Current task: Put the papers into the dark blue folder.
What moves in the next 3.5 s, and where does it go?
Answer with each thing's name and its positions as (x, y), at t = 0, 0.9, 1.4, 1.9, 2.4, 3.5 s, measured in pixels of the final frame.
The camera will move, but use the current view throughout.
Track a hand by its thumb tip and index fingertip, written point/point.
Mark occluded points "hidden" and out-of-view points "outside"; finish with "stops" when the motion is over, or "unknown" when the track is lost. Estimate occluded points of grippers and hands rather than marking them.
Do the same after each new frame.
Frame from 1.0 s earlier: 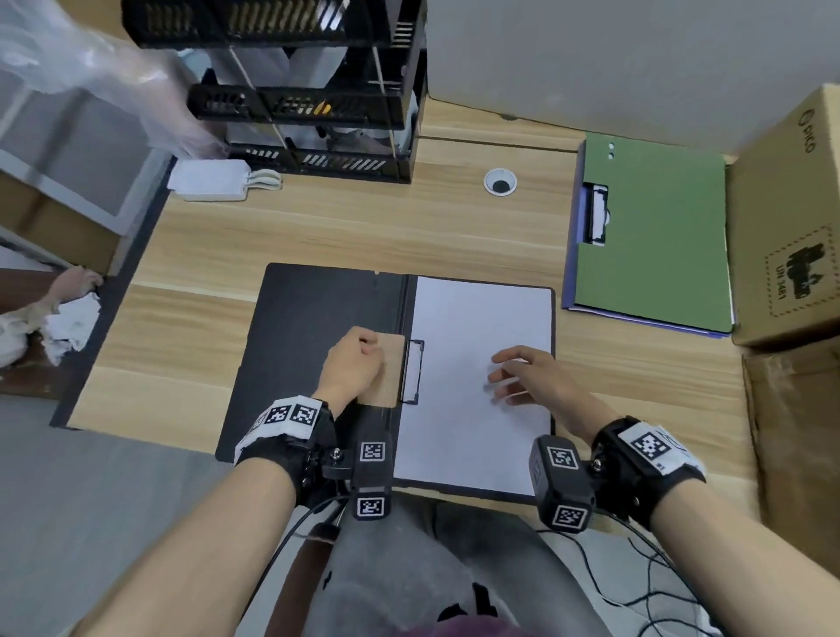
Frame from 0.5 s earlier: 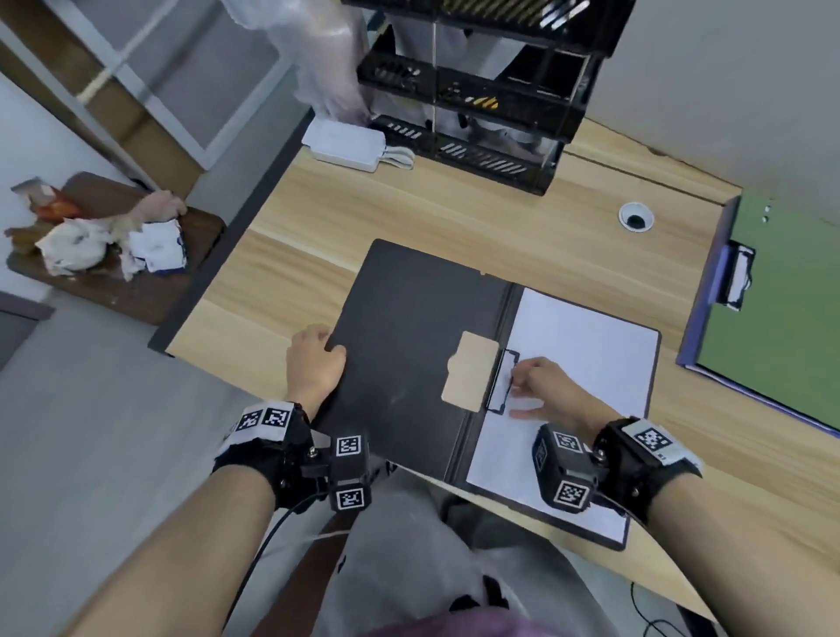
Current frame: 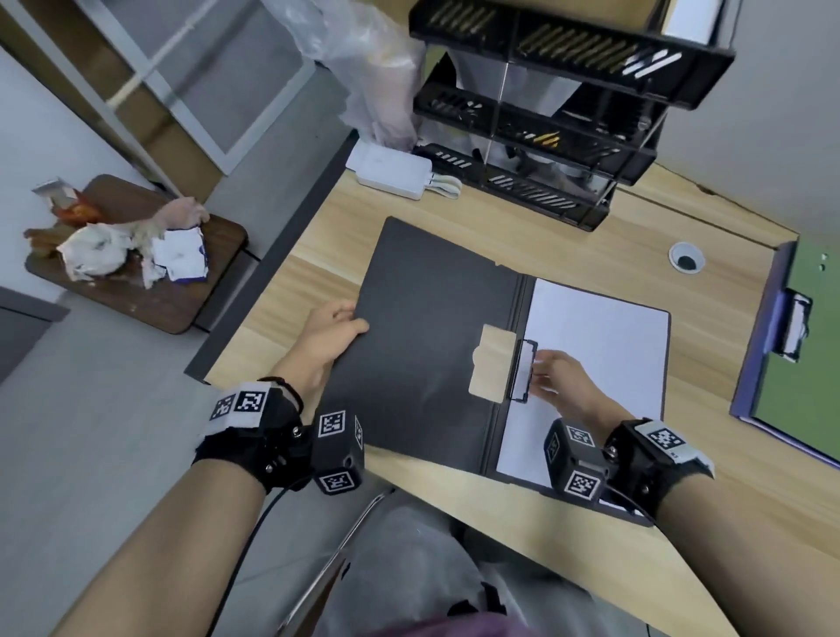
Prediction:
dark blue folder: (499, 365) (628, 396) (596, 395) (564, 390) (755, 328) outside
left hand: (364, 330)/(369, 317) (587, 374)/(595, 362) (516, 388)/(532, 394) (505, 390)/(511, 369) (667, 326)/(671, 304) (790, 360)/(787, 341)
right hand: (539, 372)/(529, 362) (714, 407)/(695, 389) (676, 460)/(663, 434) (636, 466)/(634, 461) (782, 445)/(780, 436) outside

